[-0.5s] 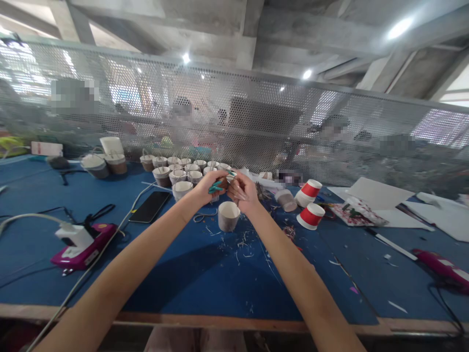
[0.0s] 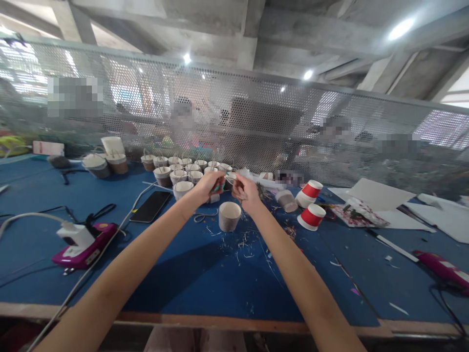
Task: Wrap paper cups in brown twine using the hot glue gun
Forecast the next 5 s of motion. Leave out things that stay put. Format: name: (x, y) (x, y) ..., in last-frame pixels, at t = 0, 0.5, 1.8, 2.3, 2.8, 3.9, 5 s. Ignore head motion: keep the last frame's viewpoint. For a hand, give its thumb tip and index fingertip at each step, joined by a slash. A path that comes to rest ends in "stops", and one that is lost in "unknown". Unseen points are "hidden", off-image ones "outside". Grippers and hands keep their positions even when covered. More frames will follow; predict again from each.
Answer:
short piece of twine: hidden hidden hidden hidden hidden (235, 173) (230, 192)
right hand: (234, 171)/(238, 184) (241, 174)/(243, 180) (233, 174)/(237, 182) (234, 178)/(237, 181) (234, 178)/(236, 181) (237, 172)/(239, 181) (231, 184)/(239, 195)

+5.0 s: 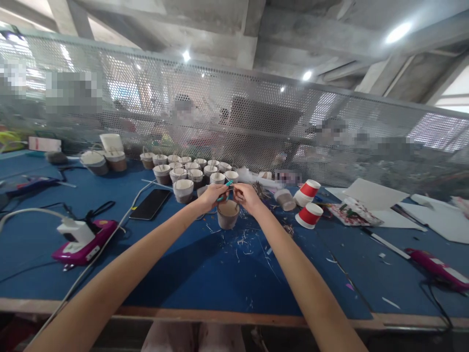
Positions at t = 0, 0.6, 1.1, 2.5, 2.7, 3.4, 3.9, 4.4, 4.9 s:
short piece of twine: (230, 190) (231, 191) (231, 193) (233, 196) (234, 195) (233, 199) stops
left hand: (233, 184)/(227, 194) (231, 193)/(225, 199) (227, 195)/(223, 200) (229, 195)/(224, 201) (230, 195)/(225, 201) (230, 197)/(226, 202) (231, 197)/(226, 203) (227, 193)/(221, 199) (226, 192)/(224, 202)
right hand: (231, 182)/(238, 193) (238, 190)/(240, 201) (236, 192)/(238, 201) (242, 194)/(243, 209) (243, 193)/(242, 207) (240, 195)/(246, 212) (239, 196)/(244, 211) (246, 191)/(239, 207) (240, 199)/(239, 210)

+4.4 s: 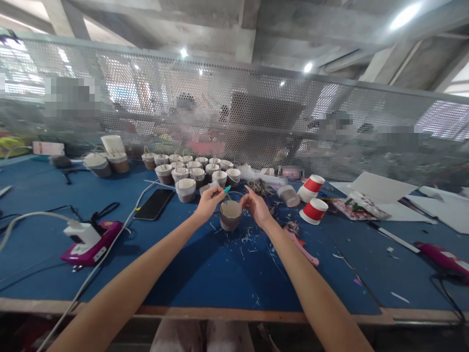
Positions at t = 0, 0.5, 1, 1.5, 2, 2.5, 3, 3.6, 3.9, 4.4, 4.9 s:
left hand: (230, 191)/(224, 197) (229, 190)/(227, 201) (229, 190)/(227, 200) (228, 192)/(228, 202) (230, 197)/(226, 206) (228, 194)/(229, 204) (230, 195)/(225, 204) (231, 194)/(229, 201) (231, 196)/(228, 202) (230, 195)/(228, 203) (227, 193)/(229, 188)
right hand: (249, 189)/(243, 205) (243, 197)/(242, 208) (243, 197)/(243, 210) (245, 194)/(244, 206) (245, 195)/(247, 208) (243, 195)/(246, 207) (243, 193)/(239, 201) (240, 194)/(237, 201) (241, 194)/(238, 200) (249, 190)/(240, 201) (234, 227)/(233, 208)

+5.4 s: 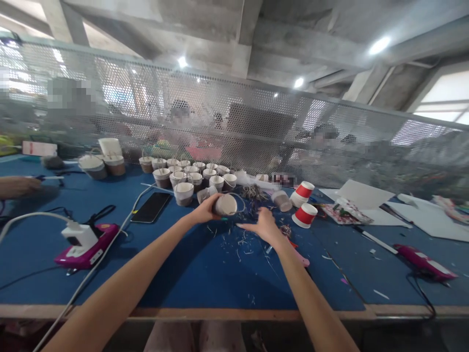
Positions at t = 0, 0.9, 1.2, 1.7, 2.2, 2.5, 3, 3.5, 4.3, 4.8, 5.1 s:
twine-wrapped paper cup: (225, 205) (227, 216) stops
short piece of twine: (241, 201) (233, 229) (234, 234) (236, 230) (233, 231) (232, 231) (230, 230) (230, 231) (230, 230) (231, 231) (233, 233)
pink hot glue gun: (295, 249) (278, 219) (266, 221) (265, 220) (261, 222) (261, 220) (259, 223) (257, 223) (250, 223) (252, 224) (249, 227)
left hand: (222, 219)/(227, 196) (224, 224)/(233, 207) (220, 224)/(234, 207) (217, 228)/(232, 209) (225, 248)/(235, 214) (236, 242)/(231, 213) (235, 236)/(234, 213) (233, 239)/(237, 205) (228, 245)/(233, 207) (225, 242)/(232, 206) (227, 244)/(232, 204)
right hand: (240, 226)/(255, 211) (278, 227)/(275, 232) (268, 226)/(266, 223) (258, 229)/(254, 224) (254, 230)/(250, 228) (256, 227)/(257, 227) (253, 231)/(250, 229) (250, 231)/(246, 227) (245, 230)/(251, 236) (248, 231)/(252, 238) (248, 233)/(254, 238)

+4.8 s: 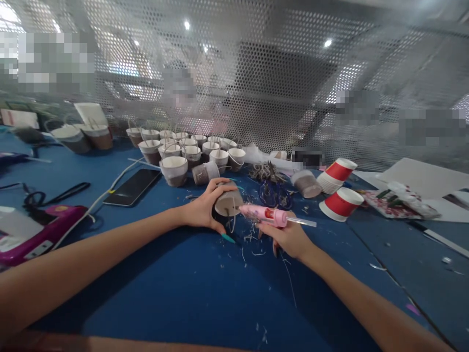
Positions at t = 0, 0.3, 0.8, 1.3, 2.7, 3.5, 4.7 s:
left hand: (225, 238)/(237, 188) (228, 239)/(236, 185) (224, 222)/(233, 188) (224, 221)/(230, 186) (234, 242)/(238, 185) (248, 248)/(244, 191) (225, 243)/(242, 187)
right hand: (258, 224)/(264, 234) (259, 226)/(267, 235) (255, 228)/(262, 237) (267, 231)/(276, 241) (264, 225)/(269, 233) (261, 223)/(270, 237) (258, 225)/(270, 236)

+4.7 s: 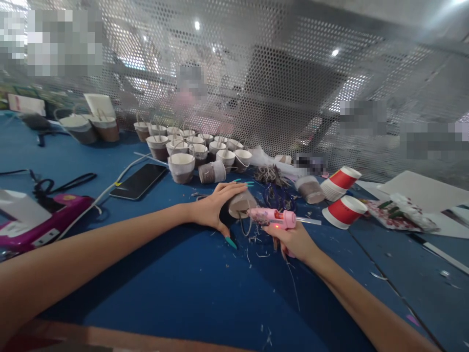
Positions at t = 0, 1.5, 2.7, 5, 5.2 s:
short piece of twine: (247, 229) hidden (247, 229) (258, 223) (256, 223)
pink hot glue gun: (275, 218) (276, 219) (276, 219) (317, 233) (325, 244)
right hand: (264, 227)/(275, 239) (265, 228)/(275, 238) (266, 229)/(277, 238) (311, 237)/(331, 234) (297, 225)/(319, 223)

